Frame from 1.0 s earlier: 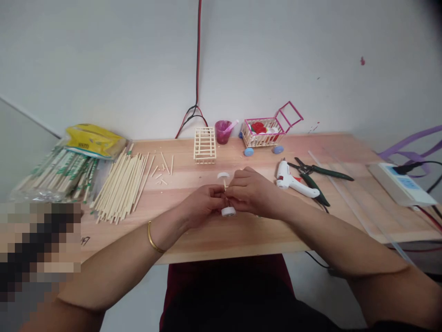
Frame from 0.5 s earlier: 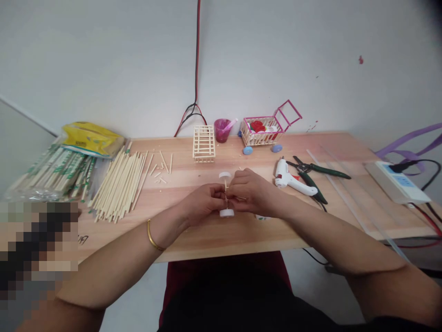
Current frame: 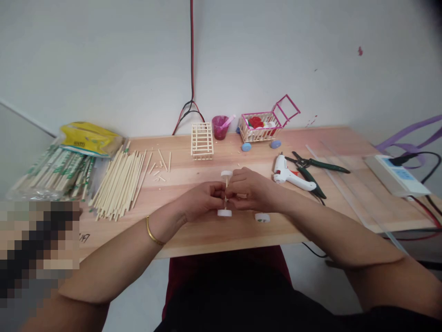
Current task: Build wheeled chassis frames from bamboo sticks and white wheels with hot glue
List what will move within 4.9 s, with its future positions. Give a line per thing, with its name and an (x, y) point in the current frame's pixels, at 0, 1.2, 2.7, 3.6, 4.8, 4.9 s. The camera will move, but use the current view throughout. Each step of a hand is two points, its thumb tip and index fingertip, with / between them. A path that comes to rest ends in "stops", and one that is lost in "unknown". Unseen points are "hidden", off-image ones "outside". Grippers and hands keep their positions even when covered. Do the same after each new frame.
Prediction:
bamboo chassis frame with rails and white wheels: (244, 195) (241, 187) (239, 188) (243, 191) stops
left hand: (234, 209)/(237, 198) (236, 199)/(235, 188) (232, 203)/(236, 193) (217, 193)/(219, 183) (221, 185)/(226, 184) (221, 186)/(226, 185)
right hand: (227, 204)/(233, 203) (231, 195)/(230, 194) (226, 191)/(230, 192) (237, 186)/(234, 183) (234, 184)/(231, 185) (234, 185)/(231, 186)

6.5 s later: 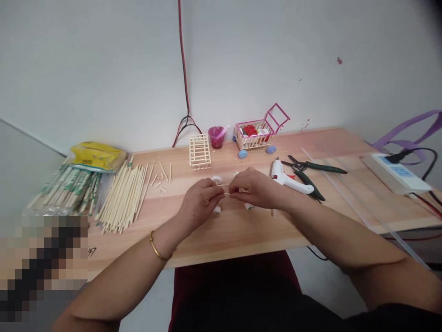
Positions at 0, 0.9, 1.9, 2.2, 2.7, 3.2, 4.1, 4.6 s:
bamboo axle with two white wheels: (216, 195) (224, 182) (198, 183) (203, 184) (203, 187) (204, 188) (197, 210) (197, 210)
bamboo chassis frame with rails and white wheels: (238, 191) (245, 176) (252, 171) (244, 177) (249, 166) (240, 181) (272, 151) (239, 174)
left hand: (223, 194)/(226, 195) (227, 200)/(219, 188) (213, 192)/(204, 189) (233, 197)/(220, 190) (217, 187)/(216, 193) (239, 203)/(242, 192) (165, 209)/(166, 209) (140, 236)/(129, 242)
right hand: (232, 195)/(232, 197) (244, 176)/(246, 179) (251, 165)/(254, 168) (249, 171)/(252, 172) (257, 161)/(258, 161) (249, 173)/(249, 172) (285, 134)/(284, 141) (236, 178)/(238, 180)

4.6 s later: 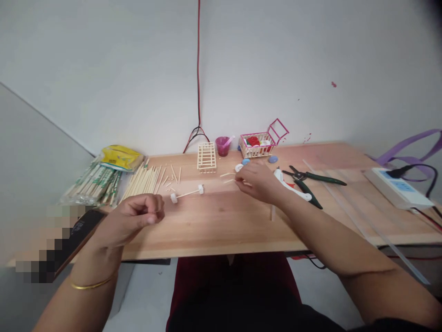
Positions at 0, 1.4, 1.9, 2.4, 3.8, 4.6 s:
bamboo chassis frame with rails and white wheels: (240, 177) (239, 189) (239, 188) (238, 184) (233, 182) (234, 180)
right hand: (237, 181)/(239, 183) (226, 242)/(226, 241) (240, 186)/(239, 186) (240, 186)/(238, 189) (235, 186)/(237, 190) (237, 182)/(238, 186)

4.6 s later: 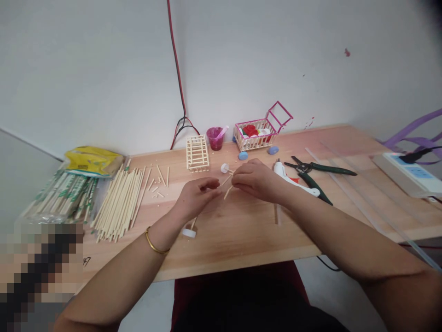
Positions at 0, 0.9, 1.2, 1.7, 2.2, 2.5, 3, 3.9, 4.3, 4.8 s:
left hand: (221, 191)/(220, 182) (219, 184)/(221, 194) (218, 185)/(221, 192) (223, 189)/(222, 185) (223, 192)/(223, 194) (224, 191)/(223, 195) (226, 190)/(223, 192) (219, 188)/(221, 182) (216, 188)/(218, 188) (217, 188)/(217, 187)

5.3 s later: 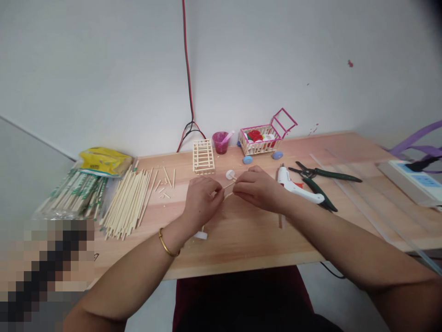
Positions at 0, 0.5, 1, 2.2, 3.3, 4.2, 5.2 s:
bamboo chassis frame with rails and white wheels: (233, 187) (235, 185) (238, 186) (237, 186) (243, 187) stops
white hot glue gun: (289, 184) (289, 184) (289, 184) (289, 184) (289, 184) (289, 184) (291, 169)
left hand: (223, 190)/(222, 195) (223, 184)/(224, 181) (223, 190)/(223, 192) (223, 195)/(221, 196) (225, 193)/(226, 193) (221, 187)/(221, 189) (219, 185)/(222, 186)
right hand: (237, 191)/(238, 194) (238, 186)/(239, 190) (239, 188)/(239, 190) (239, 190)/(239, 193) (254, 178)/(250, 179) (233, 187)/(231, 188) (280, 178)/(282, 178)

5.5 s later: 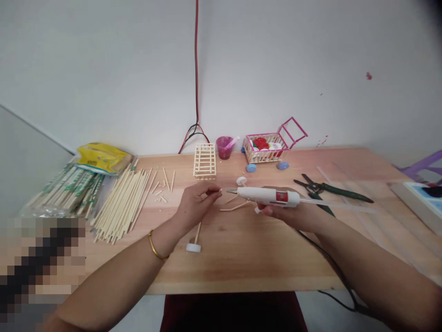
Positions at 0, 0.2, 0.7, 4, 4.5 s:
left hand: (220, 193)/(220, 192) (220, 192)/(222, 193) (225, 196)/(229, 198) (227, 198)/(225, 198) (228, 198)/(225, 198)

